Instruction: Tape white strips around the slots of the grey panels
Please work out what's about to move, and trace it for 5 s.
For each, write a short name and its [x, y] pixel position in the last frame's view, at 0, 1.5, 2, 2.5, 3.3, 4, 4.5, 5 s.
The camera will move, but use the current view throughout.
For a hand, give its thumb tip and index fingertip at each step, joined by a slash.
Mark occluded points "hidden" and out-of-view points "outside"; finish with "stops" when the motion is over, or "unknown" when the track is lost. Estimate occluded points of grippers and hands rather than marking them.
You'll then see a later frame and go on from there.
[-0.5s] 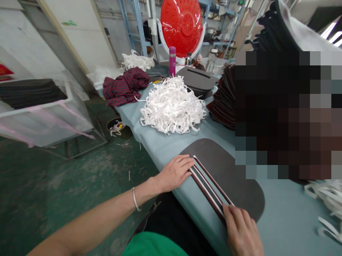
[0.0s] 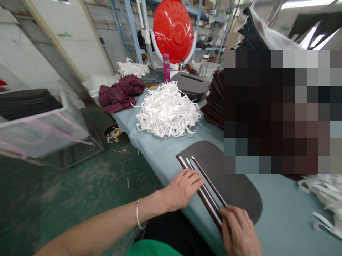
grey slotted panel: [223, 181] [226, 187] [235, 194] [235, 194] [235, 194] [235, 194] [235, 194] [238, 202]
thin white tape strip: [206, 188] [197, 179] [204, 193] [204, 193] [204, 193] [204, 193] [204, 193] [208, 194]
left hand: [199, 190]/[206, 182] [186, 172]/[194, 163] [194, 175]/[203, 172] [202, 190]/[210, 187] [200, 196]/[212, 193] [197, 196]/[209, 193] [198, 195]/[210, 188] [197, 181]/[203, 174]
right hand: [225, 217]/[220, 211] [203, 193]/[199, 183] [218, 234]/[212, 217] [221, 234]/[212, 219] [238, 237]/[233, 217] [236, 252]/[224, 231] [228, 247]/[217, 226] [228, 223]/[221, 214]

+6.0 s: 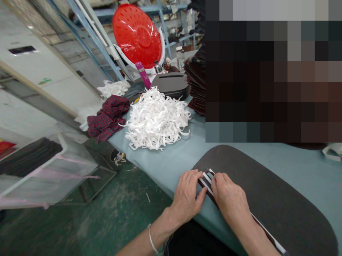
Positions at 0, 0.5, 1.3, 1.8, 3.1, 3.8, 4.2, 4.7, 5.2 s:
grey slotted panel: [262, 201] [266, 203] [266, 203] [266, 203] [266, 203] [266, 203] [266, 203] [267, 205] [271, 220]
thin white tape strip: [208, 180] [209, 180] [217, 183] [217, 186] [212, 184] [213, 185] [248, 217] [230, 202] [218, 200]
left hand: [204, 189]/[206, 177] [201, 174]/[206, 173] [198, 178]/[203, 175] [209, 171]/[210, 174] [206, 175]/[213, 176] [198, 182]/[211, 175] [204, 191]/[210, 180] [201, 188]/[210, 180] [199, 187]/[215, 181]
right hand: [214, 180]/[215, 184] [215, 185]/[212, 186] [223, 182]/[222, 186] [225, 197]/[220, 194] [223, 196]/[215, 182] [222, 196]/[214, 185] [220, 196]/[212, 184] [261, 240]/[246, 217] [241, 235]/[230, 221]

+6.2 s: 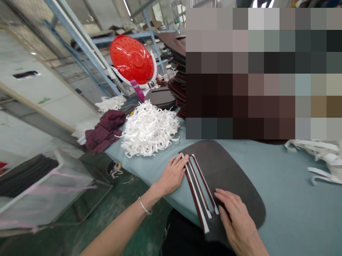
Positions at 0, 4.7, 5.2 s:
dark grey slotted panel: hidden outside [223, 189]
left hand: [185, 170]/[190, 160] [303, 184]/[281, 180] [202, 162]/[197, 162]

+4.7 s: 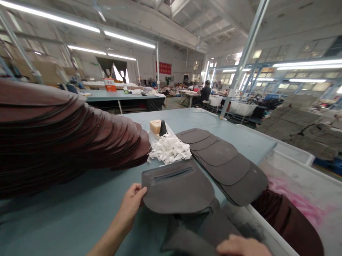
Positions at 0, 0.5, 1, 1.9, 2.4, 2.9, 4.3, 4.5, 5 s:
dark grey slotted panel: [178, 188] outside outside outside outside outside [109, 204] stops
left hand: [147, 185]/[143, 190] [43, 255]/outside outside outside outside outside [177, 163]/[179, 156] [174, 162]/[177, 159] [135, 156]/[138, 160]

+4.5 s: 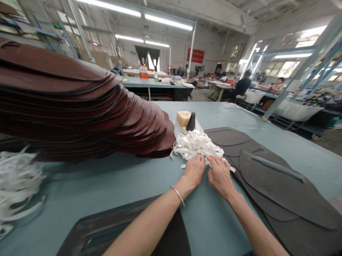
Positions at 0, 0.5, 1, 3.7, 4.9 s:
wide white tape strip: hidden [153, 148] [158, 219] [135, 227] [116, 228]
left hand: [203, 165]/[205, 162] [161, 150]/[163, 154] [141, 219]/[146, 225] [68, 250]/[71, 240] outside/[96, 233]
right hand: [212, 170]/[206, 158] [212, 165]/[208, 159] [161, 208]/[159, 192] [166, 214]/[176, 224] [151, 226]/[138, 220]

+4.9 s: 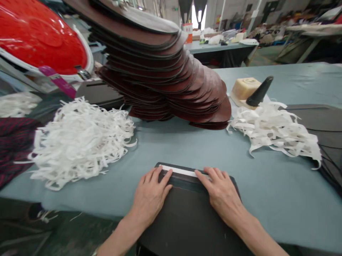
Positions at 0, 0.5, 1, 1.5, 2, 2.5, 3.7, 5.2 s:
dark grey slotted panel: [188, 212] [188, 212] [182, 201] [187, 209] [192, 212] [180, 203] [160, 191] [160, 191]
wide white tape strip: [184, 172] [191, 172] [194, 175] [193, 175] [195, 178] [185, 175] hidden [184, 167]
thin white tape strip: hidden hidden hidden hidden hidden hidden [132, 152] [190, 189]
left hand: [168, 184]/[172, 170] [164, 179]/[164, 166] [160, 174]/[166, 160] [161, 172]/[167, 164] [160, 174]/[166, 166] [149, 171]/[153, 158] [129, 154]/[132, 150] [169, 192]/[172, 196]
right hand: [212, 182]/[200, 173] [186, 169]/[193, 170] [170, 166]/[165, 165] [191, 179]/[185, 173] [232, 196]/[223, 188] [194, 180]/[191, 174] [137, 151]/[135, 154] [210, 185]/[207, 190]

